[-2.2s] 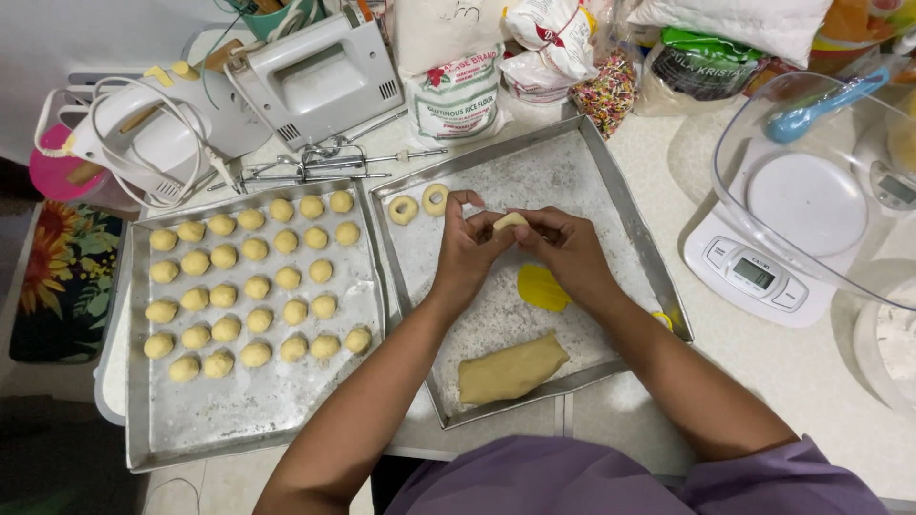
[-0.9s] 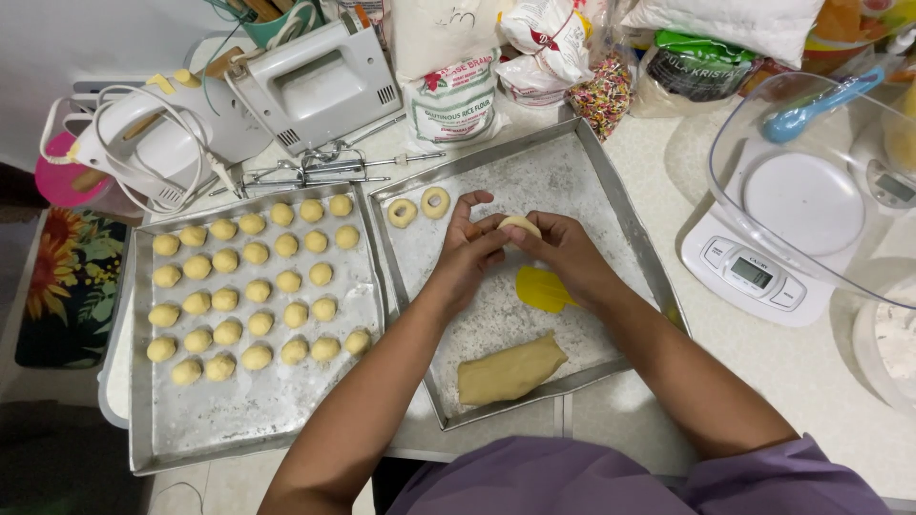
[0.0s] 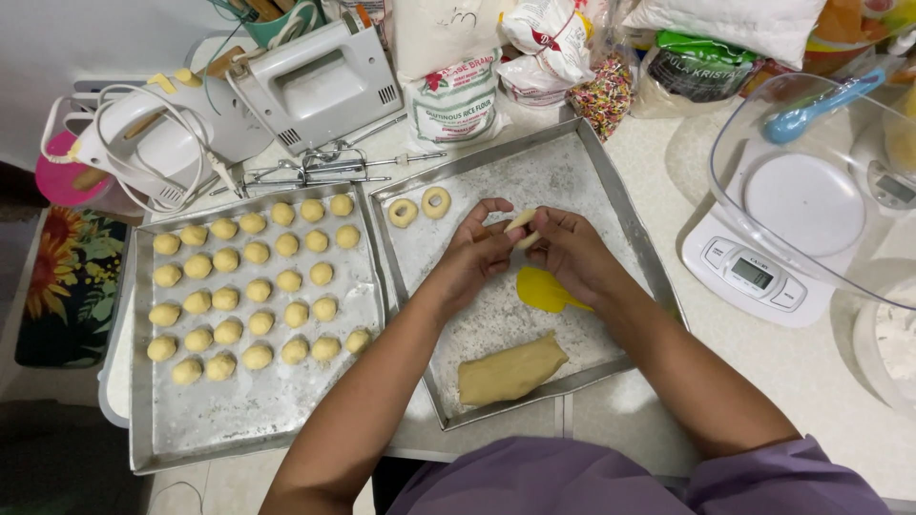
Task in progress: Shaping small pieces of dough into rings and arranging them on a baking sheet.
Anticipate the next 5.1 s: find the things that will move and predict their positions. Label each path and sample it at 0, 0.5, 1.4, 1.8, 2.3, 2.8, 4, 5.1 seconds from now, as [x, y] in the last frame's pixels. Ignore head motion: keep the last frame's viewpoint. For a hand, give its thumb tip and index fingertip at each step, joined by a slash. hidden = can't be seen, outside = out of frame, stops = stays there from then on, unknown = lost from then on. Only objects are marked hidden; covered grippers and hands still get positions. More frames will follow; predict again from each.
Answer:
pale dough ring: [524, 229] [524, 229] [523, 223] [521, 227] [518, 228] [520, 226] [531, 246] [525, 245]
left hand: [520, 231]/[510, 208] [505, 222]/[503, 207] [511, 223]/[512, 197] [512, 220]/[513, 191] [514, 225]/[509, 192] [507, 219]/[495, 187] [519, 232]/[517, 205] [526, 236]/[526, 206]
right hand: [532, 208]/[527, 230] [540, 207]/[529, 230] [511, 239]/[523, 204] [505, 246]/[517, 211] [505, 243]/[515, 208] [516, 225]/[514, 228] [533, 216]/[522, 238] [531, 213]/[526, 240]

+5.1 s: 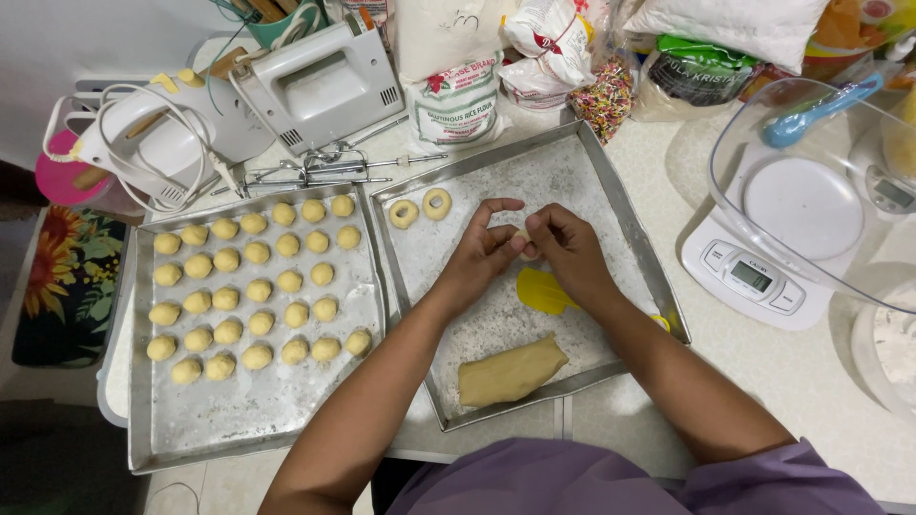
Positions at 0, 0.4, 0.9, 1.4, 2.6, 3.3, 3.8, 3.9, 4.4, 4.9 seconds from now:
pale dough ring: [525, 246] [517, 238] [518, 225] [524, 225] [527, 231] [521, 234] [529, 229] [526, 226] [530, 226] [516, 223]
left hand: [526, 237]/[526, 208] [508, 226]/[502, 196] [512, 219]/[502, 198] [523, 229]/[519, 228] [518, 225]/[528, 234] [508, 233]/[525, 230] [515, 227]/[528, 240] [515, 223]/[526, 240] [519, 224]/[535, 239] [500, 214]/[519, 229]
right hand: [531, 215]/[527, 241] [523, 219]/[514, 230] [531, 215]/[528, 220] [523, 221]/[519, 220] [544, 208]/[529, 234] [535, 214]/[517, 231] [545, 205]/[532, 231] [537, 208]/[528, 233] [542, 209]/[536, 210] [528, 223]/[523, 218]

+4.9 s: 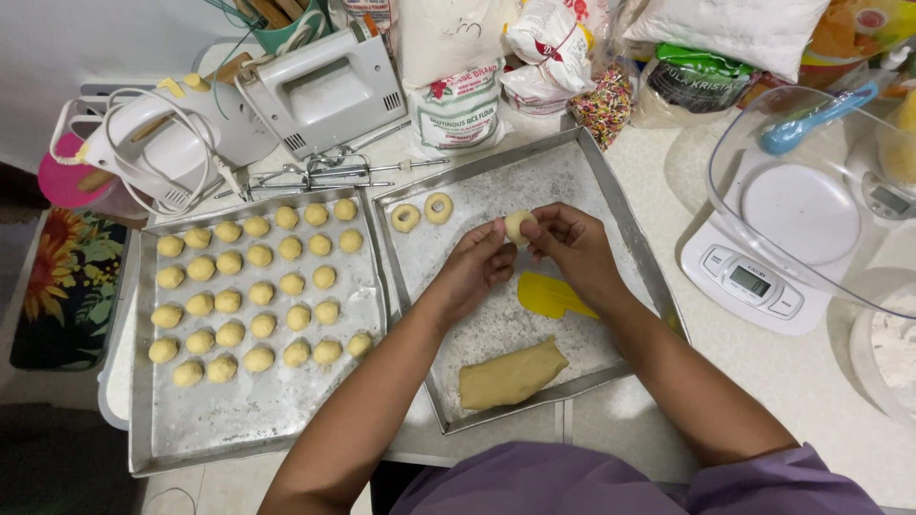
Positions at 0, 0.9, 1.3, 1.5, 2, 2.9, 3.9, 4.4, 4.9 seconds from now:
left hand: [502, 218]/[520, 233] [517, 225]/[536, 243] [515, 222]/[528, 251] [509, 221]/[515, 252] [510, 224]/[514, 247] [523, 224]/[523, 245] [502, 215]/[520, 235] [531, 243]/[522, 230] [501, 213]/[519, 228]
right hand: [529, 228]/[525, 223] [540, 222]/[527, 206] [525, 227]/[519, 237] [523, 225]/[516, 246] [544, 205]/[529, 236] [522, 230]/[520, 224] [525, 224]/[524, 210] [525, 224]/[527, 206] [528, 226]/[524, 215]

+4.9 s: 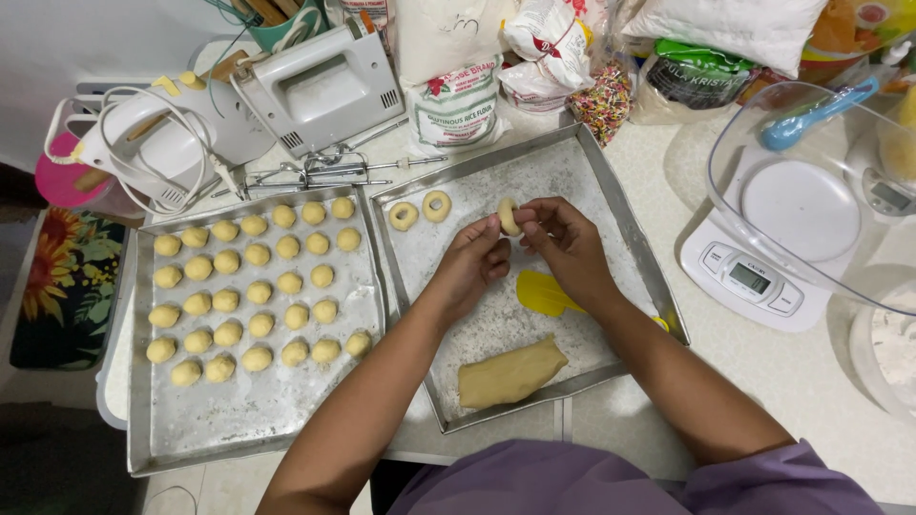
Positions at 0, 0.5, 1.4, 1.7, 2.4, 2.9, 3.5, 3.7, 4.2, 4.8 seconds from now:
pale dough ring: [508, 217] [511, 227] [467, 192] stops
small pale dough ball: [358, 343] [358, 343] [358, 343] [358, 343] [358, 343] [361, 347] [506, 233] [508, 227] [510, 231] [526, 218]
left hand: [499, 211]/[517, 226] [505, 216]/[523, 232] [520, 256]/[518, 260] [494, 231]/[505, 232] [494, 219]/[500, 203] [366, 369]/[368, 341] [511, 231]/[511, 224] [504, 225]/[512, 227] [512, 231]/[503, 221] [511, 219]/[522, 209]
right hand: [526, 223]/[522, 213] [531, 220]/[514, 206] [471, 183]/[470, 175] [506, 199]/[506, 194] [537, 377]/[530, 332] [549, 325]/[541, 293] [509, 226]/[506, 214] [504, 237]/[505, 213] [509, 241]/[509, 218] [527, 214]/[531, 216]

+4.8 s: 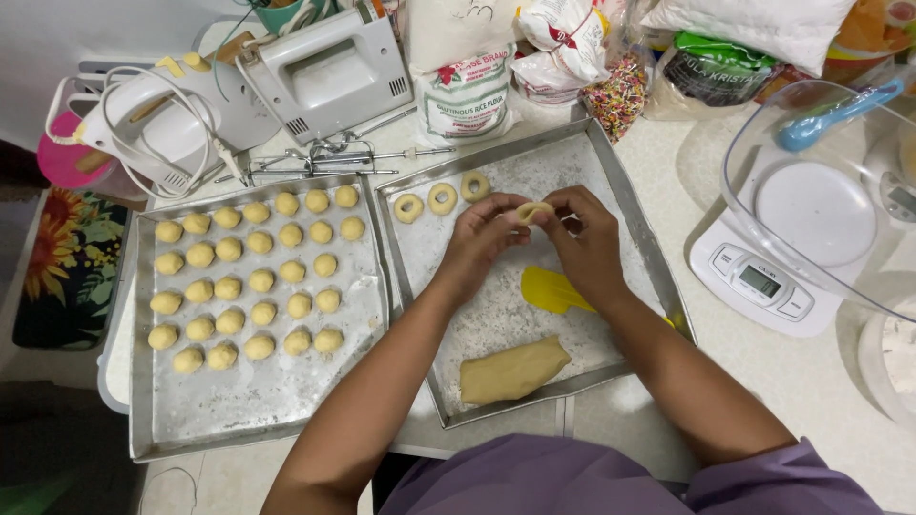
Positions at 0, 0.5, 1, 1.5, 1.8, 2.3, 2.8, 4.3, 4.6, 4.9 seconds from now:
left hand: [520, 214]/[531, 204] [531, 225]/[528, 224] [522, 225]/[516, 207] [530, 215]/[525, 203] [528, 219]/[525, 206] [525, 223]/[525, 202] [528, 224]/[527, 211] [529, 223]/[526, 209] [518, 217]/[521, 202] [510, 209]/[514, 198]
right hand: [536, 209]/[539, 210] [542, 204]/[534, 224] [517, 231]/[519, 193] [523, 228]/[513, 208] [528, 217]/[526, 204] [538, 206]/[541, 211] [536, 224]/[526, 218] [534, 219]/[528, 214] [527, 219]/[522, 207] [528, 222]/[531, 186]

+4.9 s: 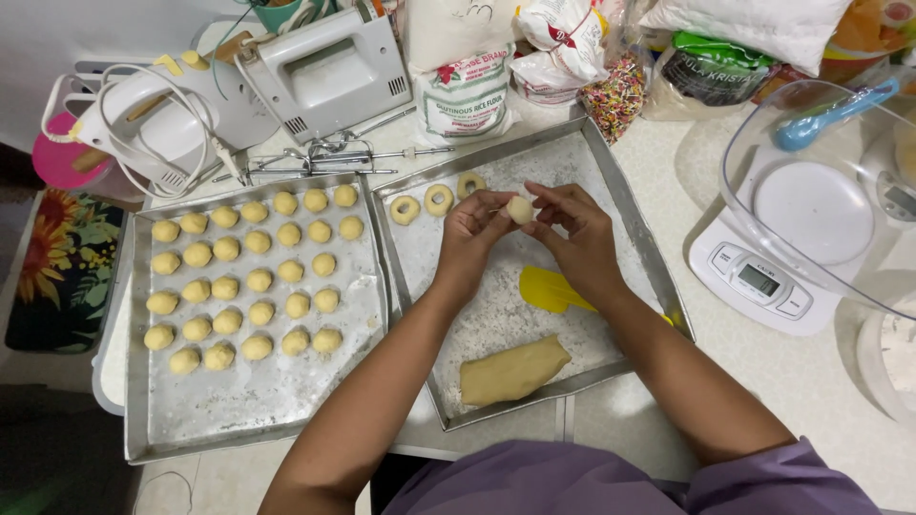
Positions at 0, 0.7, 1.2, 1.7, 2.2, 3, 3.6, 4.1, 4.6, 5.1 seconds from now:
left hand: [509, 207]/[513, 196] [520, 207]/[524, 181] [513, 212]/[512, 204] [521, 213]/[520, 199] [517, 201]/[517, 195] [536, 212]/[530, 198] [537, 220]/[529, 210] [518, 220]/[525, 217] [520, 210]/[528, 205] [524, 214]/[526, 214]
right hand: [527, 220]/[530, 184] [525, 214]/[527, 186] [519, 226]/[518, 210] [535, 209]/[523, 208] [522, 214]/[526, 198] [527, 222]/[524, 198] [534, 221]/[523, 192] [523, 231]/[517, 194] [530, 212]/[534, 184] [524, 215]/[519, 206]

